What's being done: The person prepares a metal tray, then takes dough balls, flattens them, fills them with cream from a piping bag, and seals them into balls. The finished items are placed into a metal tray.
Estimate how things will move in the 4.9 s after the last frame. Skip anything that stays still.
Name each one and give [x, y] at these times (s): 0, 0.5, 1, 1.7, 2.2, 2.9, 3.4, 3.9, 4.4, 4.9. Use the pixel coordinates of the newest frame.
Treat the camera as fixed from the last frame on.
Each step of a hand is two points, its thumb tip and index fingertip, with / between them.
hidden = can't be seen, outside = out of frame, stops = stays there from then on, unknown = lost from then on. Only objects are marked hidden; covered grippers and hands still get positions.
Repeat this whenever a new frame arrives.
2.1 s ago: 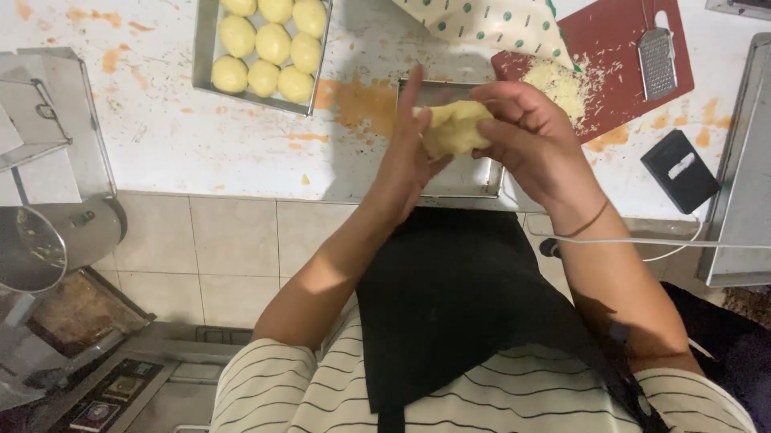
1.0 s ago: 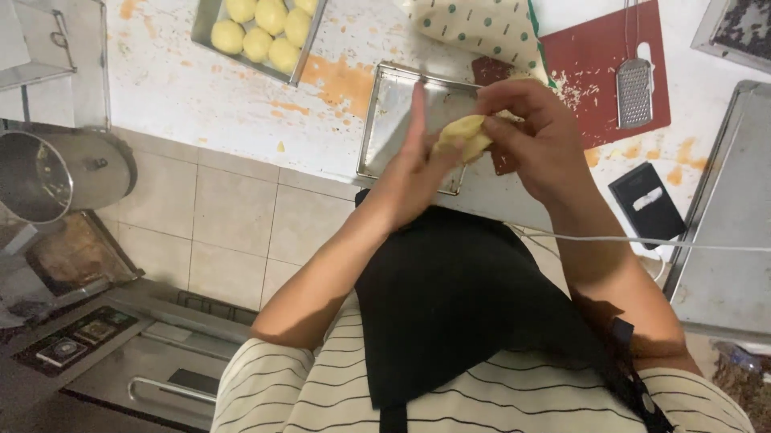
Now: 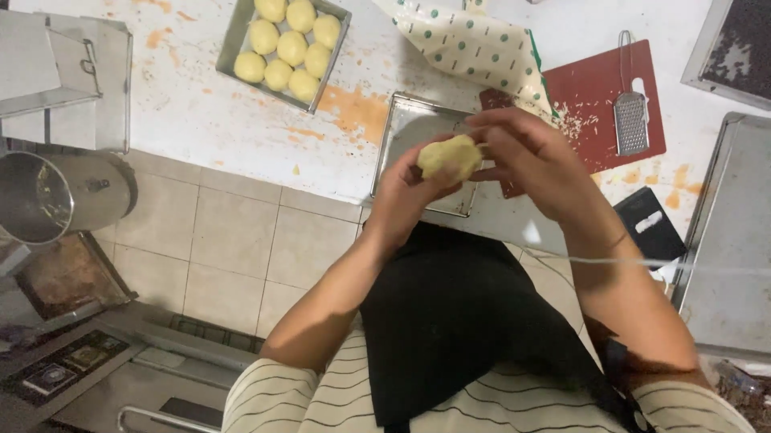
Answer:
yellow dough piece: [449, 159] [450, 164] [453, 168] [499, 154] [456, 178] [436, 197] [402, 183] [376, 146] [374, 148] [400, 79]
left hand: [456, 174]/[447, 136] [443, 160]/[448, 137] [444, 172]/[445, 133] [488, 148]/[483, 136] [485, 194]/[498, 163] [460, 201]/[464, 200] [421, 186]/[431, 181] [365, 127]/[387, 115] [366, 143]/[374, 142] [388, 74]/[428, 37]
right hand: [481, 147]/[470, 126] [456, 158]/[462, 110] [474, 168]/[473, 116] [501, 161]/[485, 106] [445, 186]/[419, 142] [450, 183]/[446, 182] [498, 46]/[491, 43] [501, 19]/outside outside outside

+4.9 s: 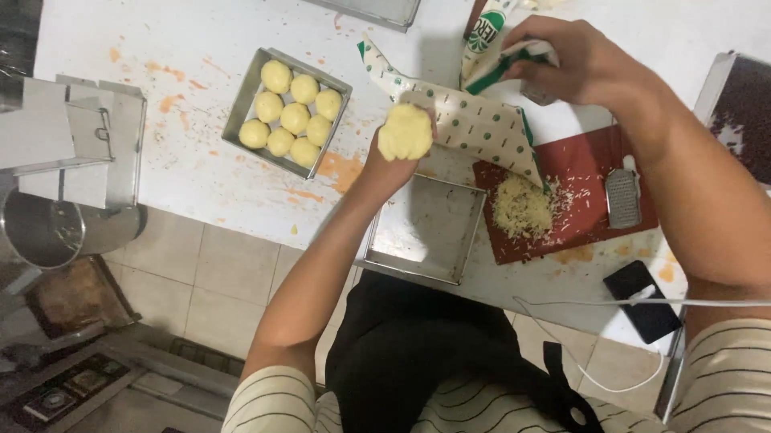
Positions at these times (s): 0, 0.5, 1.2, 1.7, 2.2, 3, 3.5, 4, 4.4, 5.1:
yellow dough piece: [405, 132] [437, 123] [436, 128] [372, 138] [388, 137] [402, 155] [353, 191] [382, 219] [393, 218] [421, 158]
patterned piping bag of brown cream: [554, 69] [551, 84] [552, 87] [628, 95] [646, 104] [647, 109] [615, 110] [587, 111] [567, 112] [587, 96]
left hand: [393, 127]/[433, 95] [449, 126]/[441, 137] [407, 126]/[404, 134] [394, 138]/[399, 123] [405, 116]/[413, 120] [417, 150]/[424, 142] [370, 194]/[383, 194] [407, 246]/[405, 250] [410, 223]/[420, 221] [438, 173]/[447, 158]
right hand: [512, 68]/[500, 57] [492, 87]/[479, 84] [484, 133]/[473, 105] [502, 120]/[498, 91] [520, 112]/[518, 91] [528, 109]/[526, 99] unknown

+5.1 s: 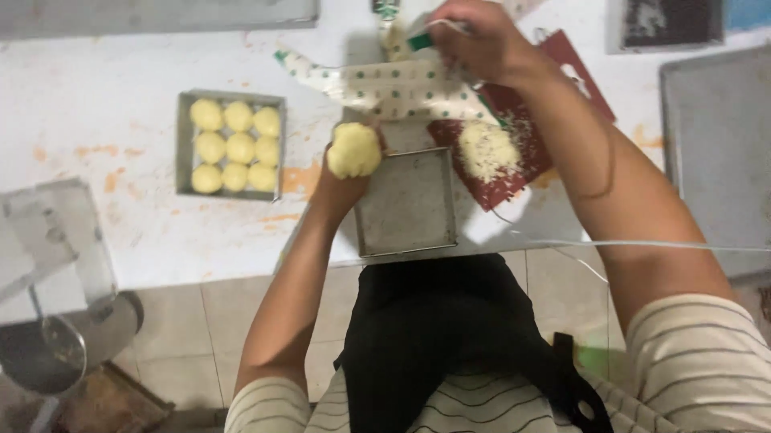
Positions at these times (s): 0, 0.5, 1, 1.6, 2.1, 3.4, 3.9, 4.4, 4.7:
yellow dough piece: [354, 150] [353, 152] [392, 111] [386, 117] [393, 105] [390, 75] [392, 74] [397, 75] [400, 73]
patterned piping bag of brown cream: [470, 34] [456, 48] [468, 49] [459, 44] [460, 46] [450, 32] stops
left hand: [376, 158]/[377, 141] [370, 160]/[374, 150] [391, 120]/[392, 118] [396, 124]/[393, 135] [403, 113]/[406, 120] [395, 87]/[396, 89] [399, 84]/[396, 92] [404, 82]/[403, 89] [414, 77]/[407, 88]
right hand: [431, 27]/[431, 41] [439, 33]/[443, 50] [446, 27]/[447, 39] [445, 21]/[444, 33] [436, 34]/[438, 49] [423, 37]/[423, 43] [419, 43]/[420, 53] stops

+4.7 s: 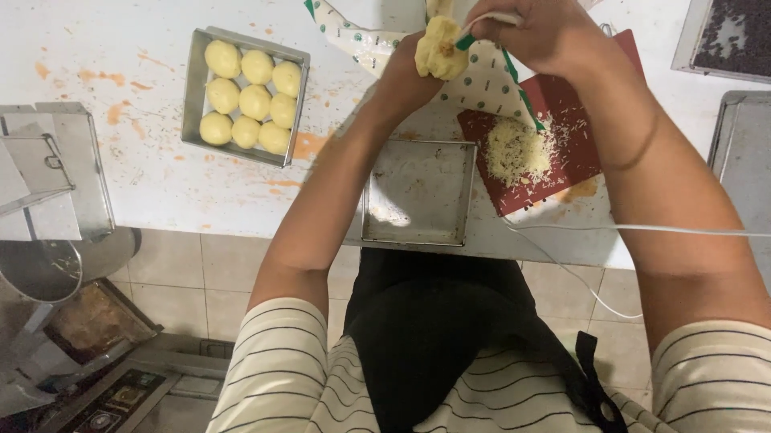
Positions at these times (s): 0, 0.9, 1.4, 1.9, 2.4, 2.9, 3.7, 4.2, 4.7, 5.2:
yellow dough piece: [441, 49] [446, 48] [454, 46] [456, 43] [451, 42] [451, 41] [434, 141] [463, 209] [501, 252] [479, 233]
patterned piping bag of brown cream: [508, 20] [517, 21] [518, 19] [518, 18] [515, 15] [543, 18] outside [550, 13] stops
left hand: [456, 57]/[446, 68] [457, 59]/[446, 67] [455, 59]/[450, 66] [466, 50]/[459, 60] [457, 54]/[457, 64] [451, 56]/[447, 66] [450, 153]/[457, 139] [474, 203]/[472, 201] [511, 234]/[508, 237] [473, 237]/[476, 183]
right hand: [472, 26]/[464, 33] [478, 26]/[483, 28] unknown

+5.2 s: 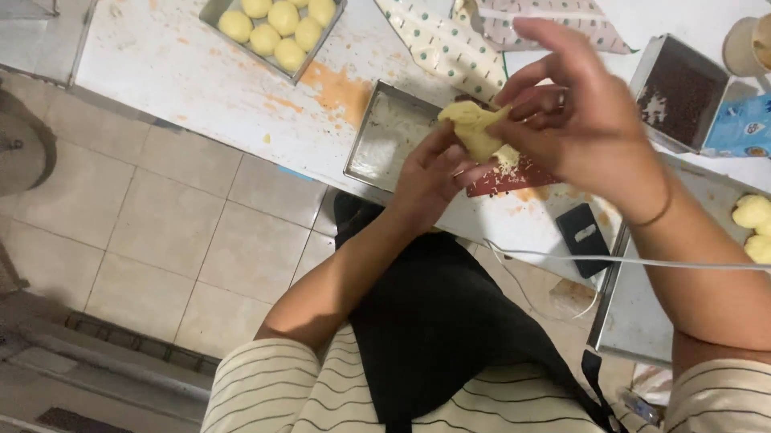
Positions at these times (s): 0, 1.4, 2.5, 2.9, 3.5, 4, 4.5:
yellow dough piece: [475, 129] [450, 138] [429, 125] [431, 124] [431, 128] stops
left hand: [461, 149]/[470, 116] [442, 148]/[451, 123] [423, 129]/[433, 110] [403, 130]/[432, 109] [418, 126]/[442, 108] [415, 128]/[444, 120] [410, 125]/[434, 113]
right hand: [494, 128]/[516, 26] [461, 165]/[429, 90] [448, 120]/[417, 94] [446, 127]/[432, 117] [445, 139]/[422, 122] [464, 140]/[429, 120] [447, 147]/[431, 120]

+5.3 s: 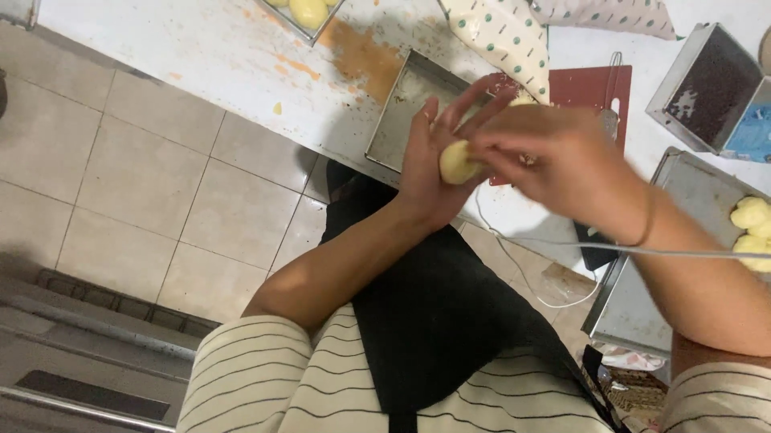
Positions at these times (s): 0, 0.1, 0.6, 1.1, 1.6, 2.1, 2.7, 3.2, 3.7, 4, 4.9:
yellow dough piece: [460, 162] [462, 162] [472, 175] [470, 173] [464, 175] [465, 176] [467, 174] [475, 175] [485, 175] [483, 171] [471, 126]
left hand: [436, 96]/[495, 81] [439, 92]/[504, 76] [456, 93]/[529, 76] [456, 98]/[526, 76] [454, 102]/[523, 79] [462, 110]/[529, 82] [462, 109]/[529, 81] [474, 108]/[542, 77] [480, 107]/[552, 82] [489, 106]/[558, 80] [468, 62]/[542, 39]
right hand: [472, 156]/[474, 160] [480, 154]/[469, 150] [495, 166]/[487, 173] [465, 192]/[462, 168] [509, 202]/[480, 161] [492, 191]/[476, 186] [486, 185]/[469, 177] [503, 178]/[490, 178] [526, 171]/[500, 180] [515, 168]/[500, 181] [495, 132]/[479, 117]

